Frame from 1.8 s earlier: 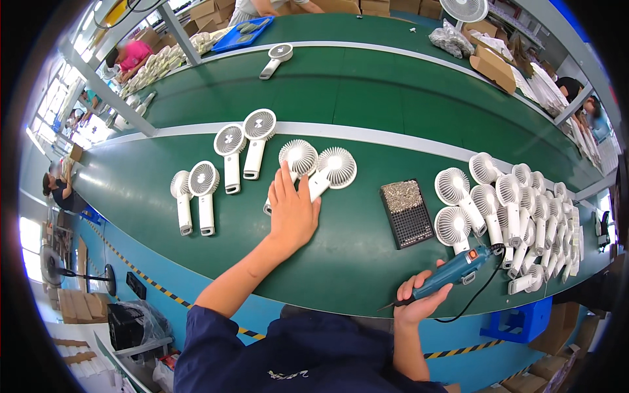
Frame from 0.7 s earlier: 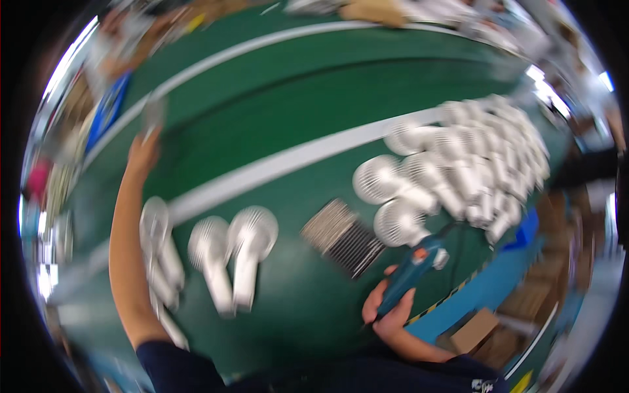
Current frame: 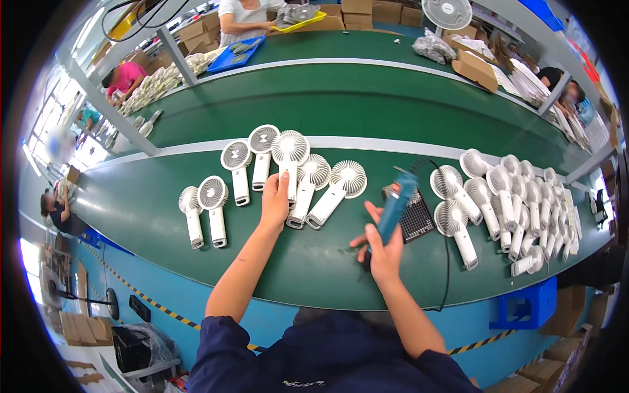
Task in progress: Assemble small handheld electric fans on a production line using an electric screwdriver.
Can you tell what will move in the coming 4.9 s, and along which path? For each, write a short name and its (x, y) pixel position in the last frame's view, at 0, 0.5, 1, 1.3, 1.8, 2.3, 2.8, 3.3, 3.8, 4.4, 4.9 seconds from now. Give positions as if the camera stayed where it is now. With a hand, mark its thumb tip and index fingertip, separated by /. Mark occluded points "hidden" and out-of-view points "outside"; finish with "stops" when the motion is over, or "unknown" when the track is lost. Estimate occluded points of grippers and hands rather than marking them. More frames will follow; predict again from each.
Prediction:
teal electric screwdriver: (392, 213) (375, 205) (376, 208) (436, 224) (493, 208) (488, 215) (488, 213) (463, 220) (436, 210) (434, 211) (497, 214)
white handheld fan: (338, 192) (338, 192) (338, 192) (338, 192) (338, 192) (338, 192) (338, 192) (365, 188) stops
white handheld fan: (289, 165) (293, 187) stops
left hand: (284, 174)/(291, 177) (290, 194)/(299, 194) (291, 211)/(280, 195) (349, 244)/(360, 204) (358, 238)/(367, 207) unknown
right hand: (370, 226)/(376, 211) (360, 220)/(362, 206) (357, 226)/(359, 212) (447, 240)/(416, 205) (510, 237)/(486, 179) (513, 234)/(488, 180) (508, 236)/(484, 179) (488, 234)/(467, 175) (458, 229)/(433, 172) (458, 235)/(429, 175) (514, 241)/(497, 183)

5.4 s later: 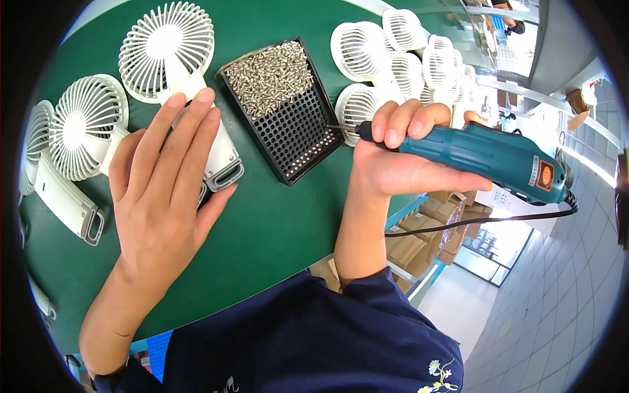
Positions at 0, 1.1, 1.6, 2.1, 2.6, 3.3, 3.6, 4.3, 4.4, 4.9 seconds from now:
teal electric screwdriver: (467, 154) (410, 284) (433, 266) (469, 176) (460, 164) (472, 181) (453, 266) (395, 291) (392, 296) (477, 196)
white handheld fan: (116, 148) (116, 148) (116, 148) (129, 171) (132, 167) (142, 168) stops
left hand: (201, 187)/(206, 114) (224, 181)/(215, 114) (222, 183)/(216, 110) (202, 217)/(187, 144) (204, 215)/(205, 150) (199, 231)/(177, 149) (201, 220)/(186, 138) (211, 219)/(192, 139) unknown
right hand: (488, 206)/(436, 132) (426, 316)/(454, 194) (471, 309)/(534, 186) (484, 220)/(484, 133) (473, 213)/(474, 121) (482, 229)/(485, 131) (488, 303)/(526, 219) (440, 334)/(432, 222) (432, 336)/(413, 234) (499, 249)/(517, 149)

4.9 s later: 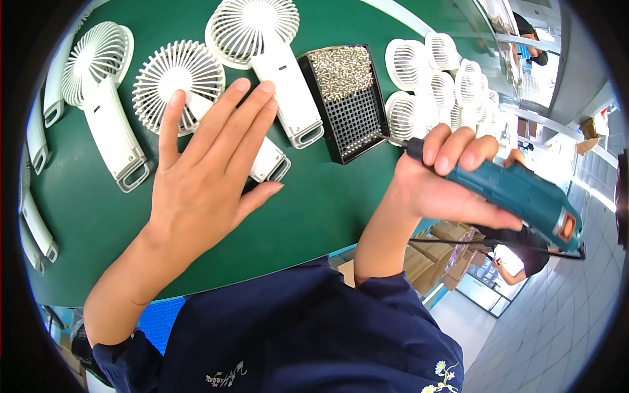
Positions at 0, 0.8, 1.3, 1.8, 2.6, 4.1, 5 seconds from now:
teal electric screwdriver: (496, 189) (488, 165) (491, 176) (448, 261) (463, 255) (354, 208) (359, 219)
white handheld fan: (207, 115) (212, 119) (209, 120) (210, 114) (218, 112) (251, 217) (257, 221)
left hand: (255, 184)/(268, 108) (260, 179)/(249, 120) (252, 180)/(252, 122) (260, 176)/(263, 120) (272, 179)/(272, 121) (272, 243)/(295, 210) (273, 246)/(308, 221)
right hand: (513, 239)/(528, 150) (500, 207)/(454, 142) (497, 227)/(460, 152) (476, 316)/(517, 208) (489, 300)/(511, 202) (313, 245)/(315, 245) (315, 256)/(319, 251)

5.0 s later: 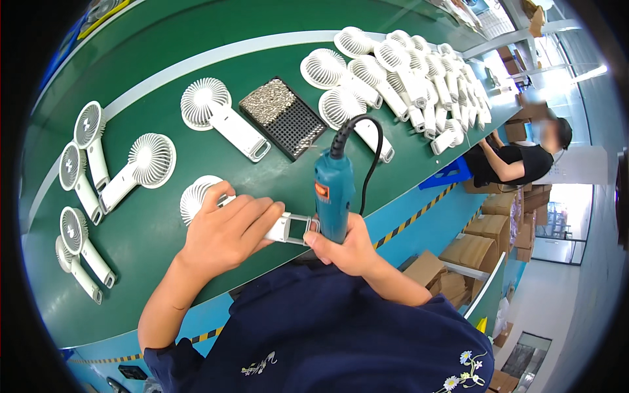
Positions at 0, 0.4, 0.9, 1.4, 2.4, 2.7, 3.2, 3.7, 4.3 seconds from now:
teal electric screwdriver: (333, 199) (393, 198) (446, 184) (439, 178) (353, 207) (344, 204) (333, 208) (445, 165) (434, 142)
white handheld fan: (222, 117) (222, 117) (222, 117) (223, 116) (252, 220) (249, 222) (249, 217) (399, 116) (404, 98)
white handheld fan: (239, 213) (294, 213) (413, 151) (399, 143) (405, 141) stops
left hand: (267, 239)/(277, 206) (281, 246)/(268, 215) (225, 191)/(238, 160) (224, 156)/(239, 134) (274, 224)/(274, 222) (269, 225)/(270, 220) (279, 219)/(272, 218) (213, 181)/(203, 138) (142, 201)/(116, 169)
right hand: (306, 241)/(312, 238) (354, 226)/(355, 209) (441, 180)/(436, 183) (423, 178)/(425, 177) (319, 238)/(321, 231) (318, 238)/(320, 239) (308, 246)/(309, 243) (433, 159)/(428, 174) (423, 138)/(420, 139)

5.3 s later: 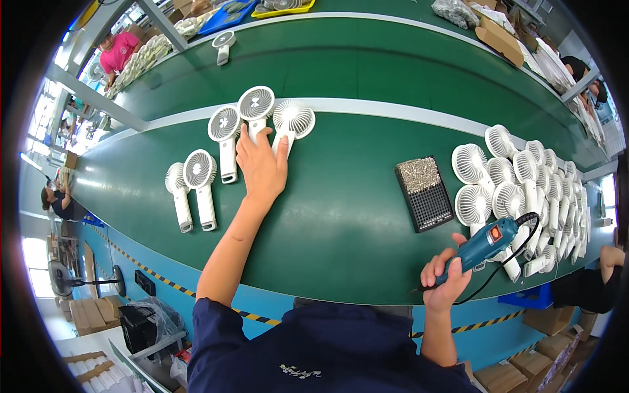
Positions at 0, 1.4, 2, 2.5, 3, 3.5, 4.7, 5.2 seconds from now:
teal electric screwdriver: (472, 253) (442, 250) (441, 264) (442, 239) (455, 262) (489, 262) (528, 231) (523, 223)
white handheld fan: (287, 134) (333, 150) (376, 170) stops
white handheld fan: (257, 119) (290, 150) (341, 186) stops
white handheld fan: (223, 46) (223, 46) (231, 47) (254, 117) (262, 130) stops
left hand: (285, 140)/(265, 129) (327, 181)/(318, 148) (240, 60)/(241, 54) (257, 152)/(260, 142) (313, 197)/(322, 169) (337, 213)/(348, 185) (377, 230)/(387, 195) (373, 225)/(386, 192)
right hand: (458, 257)/(454, 233) (430, 258)/(423, 239) (421, 278)/(416, 255) (430, 249)/(423, 228) (458, 278)/(437, 239) (491, 286)/(474, 227) (531, 268)/(530, 196) (525, 249)/(514, 196)

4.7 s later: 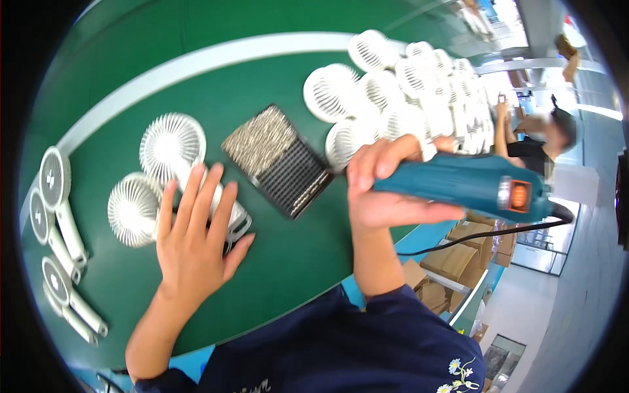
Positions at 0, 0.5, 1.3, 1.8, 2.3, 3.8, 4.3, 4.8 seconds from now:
teal electric screwdriver: (452, 183) (440, 169) (446, 168) (445, 170) (441, 159) (435, 169) (411, 168) (378, 180)
right hand: (466, 226)/(446, 134) (452, 205)/(416, 131) (462, 195)/(428, 125) (463, 206)/(431, 129) (456, 197)/(416, 120) (450, 205)/(416, 130) (430, 220)/(360, 127) (407, 237)/(329, 128)

